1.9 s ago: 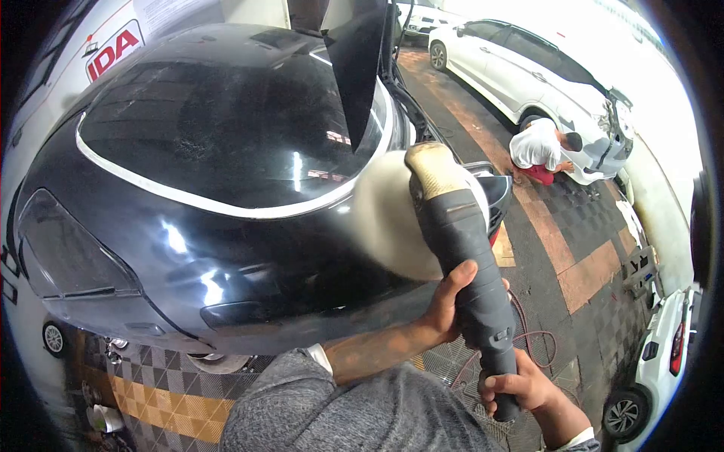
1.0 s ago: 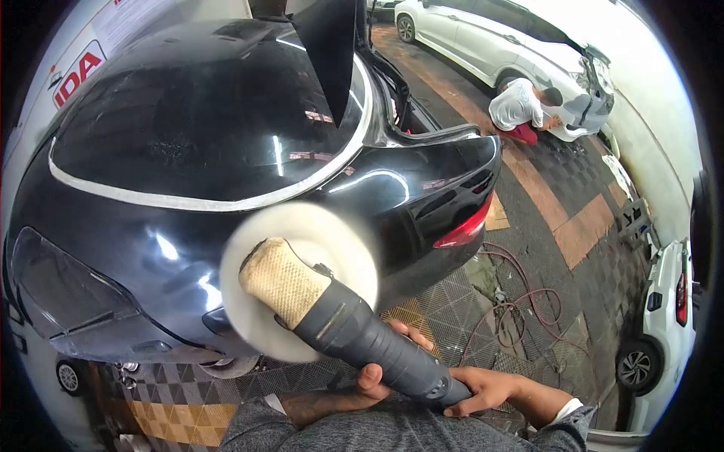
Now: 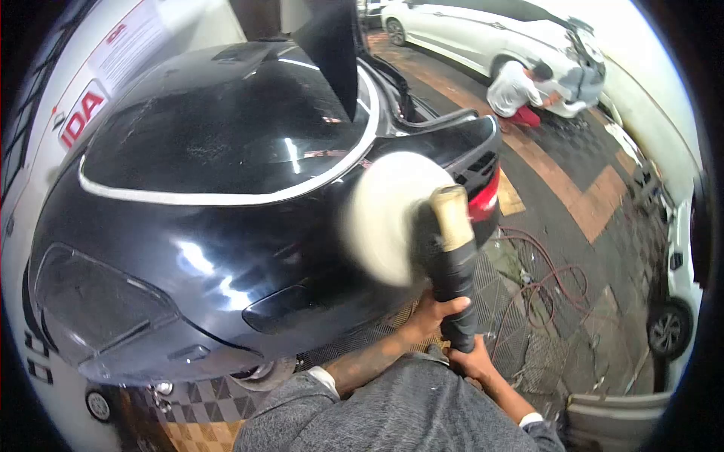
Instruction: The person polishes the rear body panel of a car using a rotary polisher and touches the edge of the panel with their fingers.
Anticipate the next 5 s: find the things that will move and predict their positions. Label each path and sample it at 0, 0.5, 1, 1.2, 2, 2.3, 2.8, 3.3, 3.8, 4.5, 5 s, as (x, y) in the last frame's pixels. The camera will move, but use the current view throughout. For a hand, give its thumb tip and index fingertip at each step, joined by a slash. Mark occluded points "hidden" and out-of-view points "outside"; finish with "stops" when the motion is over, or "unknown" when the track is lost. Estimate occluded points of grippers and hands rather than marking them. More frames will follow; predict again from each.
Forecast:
rotary polisher with white pad: (441, 243) (335, 304) (405, 280) (436, 277) (378, 290) (348, 302) (354, 316) (434, 269) (433, 273) (374, 293) (350, 297)
left hand: (464, 303)/(469, 290) (372, 356)/(379, 325) (413, 342)/(420, 322) (432, 333)/(436, 319) (388, 351)/(397, 328) (371, 362)/(384, 332) (384, 367)/(394, 337) (445, 322)/(447, 305) (439, 326)/(441, 311) (386, 350)/(394, 330) (372, 358)/(384, 329)
right hand: (445, 351)/(449, 346) (381, 376)/(388, 364) (396, 373)/(399, 360) (401, 369)/(405, 352) (378, 376)/(382, 365) (374, 380)/(379, 369) (387, 382)/(392, 372) (423, 355)/(424, 346) (411, 361)/(411, 347) (377, 373)/(380, 365) (373, 376)/(381, 368)

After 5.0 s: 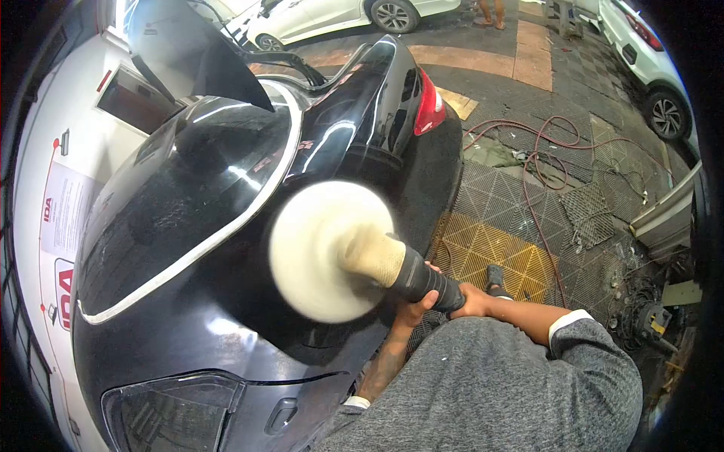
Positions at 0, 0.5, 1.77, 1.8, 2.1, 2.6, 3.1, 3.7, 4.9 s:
rotary polisher with white pad: (379, 260) (391, 279) (430, 179) (426, 184) (382, 248) (414, 147) (391, 171) (260, 315) (171, 386)
left hand: (436, 295)/(428, 263) (451, 294)/(438, 261) (435, 183)/(411, 168) (426, 184)/(396, 166) (360, 221)/(338, 215) (385, 97)/(380, 90) (361, 123)/(357, 120) (191, 331)/(182, 321) (108, 372)/(110, 359)
right hand: (451, 316)/(453, 305) (469, 309)/(470, 298) (489, 246)/(482, 240) (487, 250)/(480, 244) (471, 270)/(464, 259) (511, 213)/(504, 204) (497, 230)/(484, 213) (401, 310)/(398, 294) (315, 397)/(299, 378)

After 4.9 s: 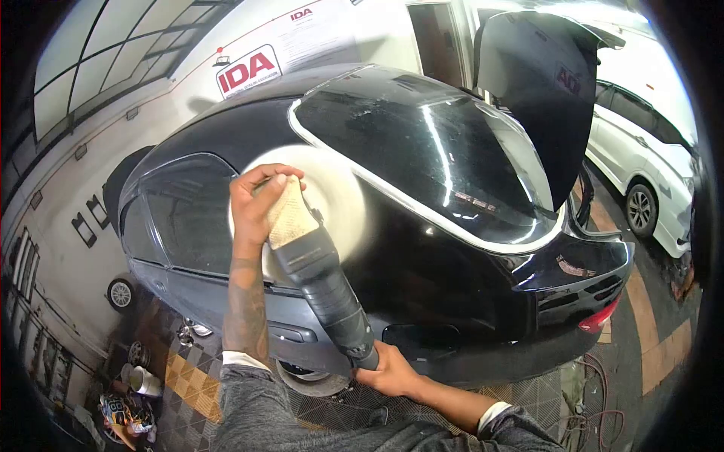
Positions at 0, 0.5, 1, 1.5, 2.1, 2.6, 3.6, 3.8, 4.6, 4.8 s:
rotary polisher with white pad: (303, 246) (454, 292) (290, 223) (338, 253) (349, 252) (405, 276) (373, 266) (432, 297) (344, 244) (419, 278)
left hand: (283, 176)/(295, 173) (483, 254)/(486, 246) (281, 157)/(294, 154) (345, 185)/(357, 185) (355, 192)/(366, 191) (423, 221)/(430, 219) (376, 205)/(388, 203) (457, 250)/(465, 247) (339, 170)/(353, 169) (439, 226)/(446, 224)
right hand: (357, 372)/(361, 348) (414, 406)/(429, 394) (309, 353)/(333, 330) (331, 388)/(336, 365) (344, 384)/(349, 365) (374, 404)/(381, 385) (371, 392)/(374, 370) (400, 415)/(406, 395) (356, 376)/(358, 356) (391, 407)/(392, 390)

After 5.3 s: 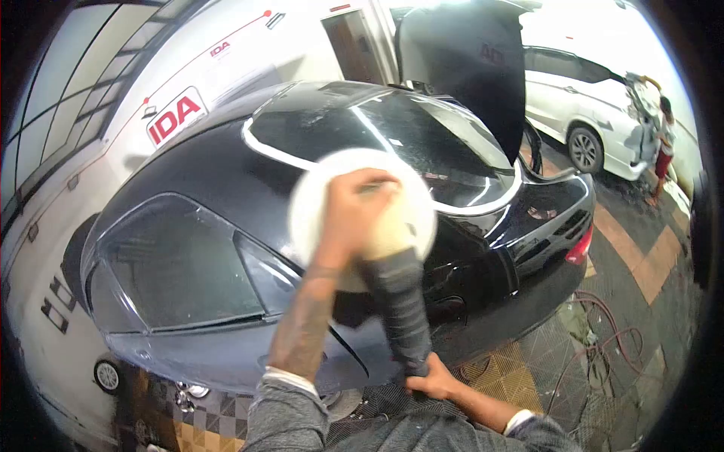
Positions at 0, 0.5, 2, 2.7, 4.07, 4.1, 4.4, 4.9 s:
rotary polisher with white pad: (385, 253) (379, 261) (452, 274) (374, 265) (465, 280) (466, 279) (389, 261) (397, 264)
left hand: (391, 187)/(395, 187) (376, 196)/(385, 192) (477, 217)/(474, 214) (368, 201)/(375, 198) (492, 225)/(491, 219) (496, 226)/(494, 221) (398, 198)/(399, 192) (403, 201)/(409, 197)
right hand: (404, 381)/(401, 366) (413, 391)/(407, 376) (442, 394)/(441, 377) (409, 390)/(408, 375) (451, 400)/(448, 384) (450, 400)/(447, 384) (405, 386)/(407, 374) (423, 386)/(420, 371)

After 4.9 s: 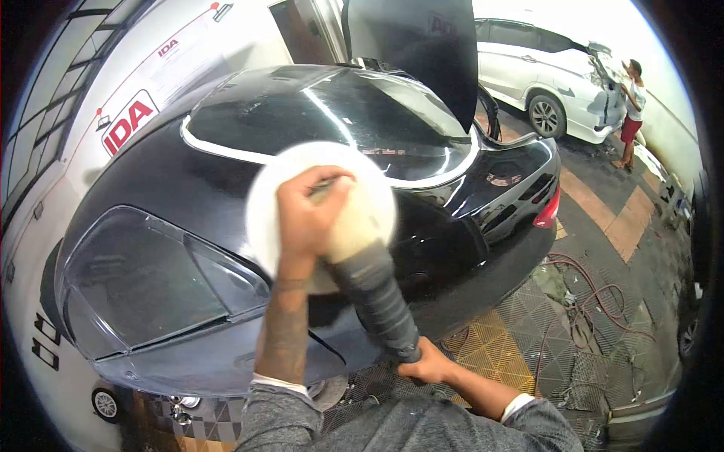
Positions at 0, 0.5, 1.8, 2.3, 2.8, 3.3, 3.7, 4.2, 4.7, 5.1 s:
rotary polisher with white pad: (348, 249) (398, 261) (306, 266) (410, 259) (305, 276) (444, 252) (358, 281) (402, 289) (366, 321) (418, 314)
left hand: (343, 182)/(351, 177) (415, 196)/(413, 192) (275, 199)/(285, 193) (419, 189)/(420, 188) (278, 220)/(287, 211) (462, 198)/(461, 194) (345, 235)/(351, 225) (400, 239)/(406, 230) (344, 288)/(349, 273) (410, 275)/(413, 265)
right hand: (398, 371)/(393, 355) (416, 378)/(411, 363) (379, 371)/(370, 348) (423, 376)/(420, 366) (383, 376)/(371, 353) (449, 374)/(443, 355) (409, 371)/(407, 351) (434, 385)/(433, 367) (431, 401)/(428, 386) (457, 400)/(456, 382)

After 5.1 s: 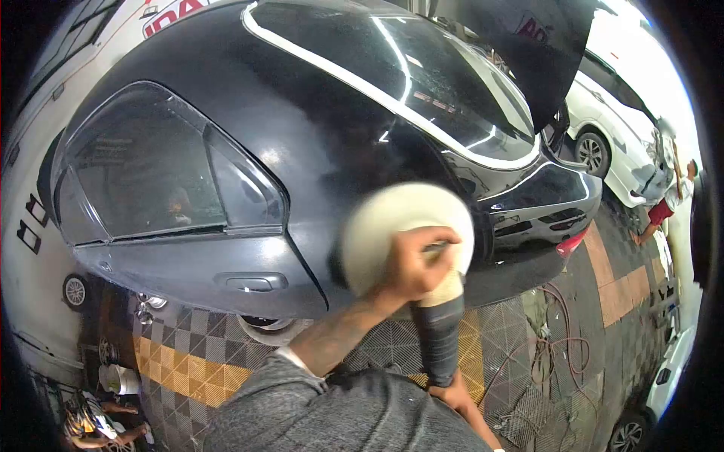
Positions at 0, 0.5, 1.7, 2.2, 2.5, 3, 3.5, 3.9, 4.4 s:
rotary polisher with white pad: (430, 289) (356, 301) (409, 298) (449, 291) (402, 293) (509, 272) (405, 234) (510, 251) (399, 247)
left hand: (450, 249)/(454, 239) (334, 268)/(340, 252) (402, 265)/(408, 253) (456, 256)/(455, 245) (383, 258)/(385, 241) (542, 235)/(542, 226) (392, 183)/(397, 163) (539, 203)/(540, 197) (394, 193)/(401, 175)
right hand: (428, 388)/(432, 369) (420, 384)/(417, 365) (447, 387)/(447, 370) (475, 372)/(474, 352) (467, 366)/(460, 349) (502, 365)/(500, 349) (456, 335)/(449, 316) (504, 358)/(499, 341) (452, 347)/(444, 325)

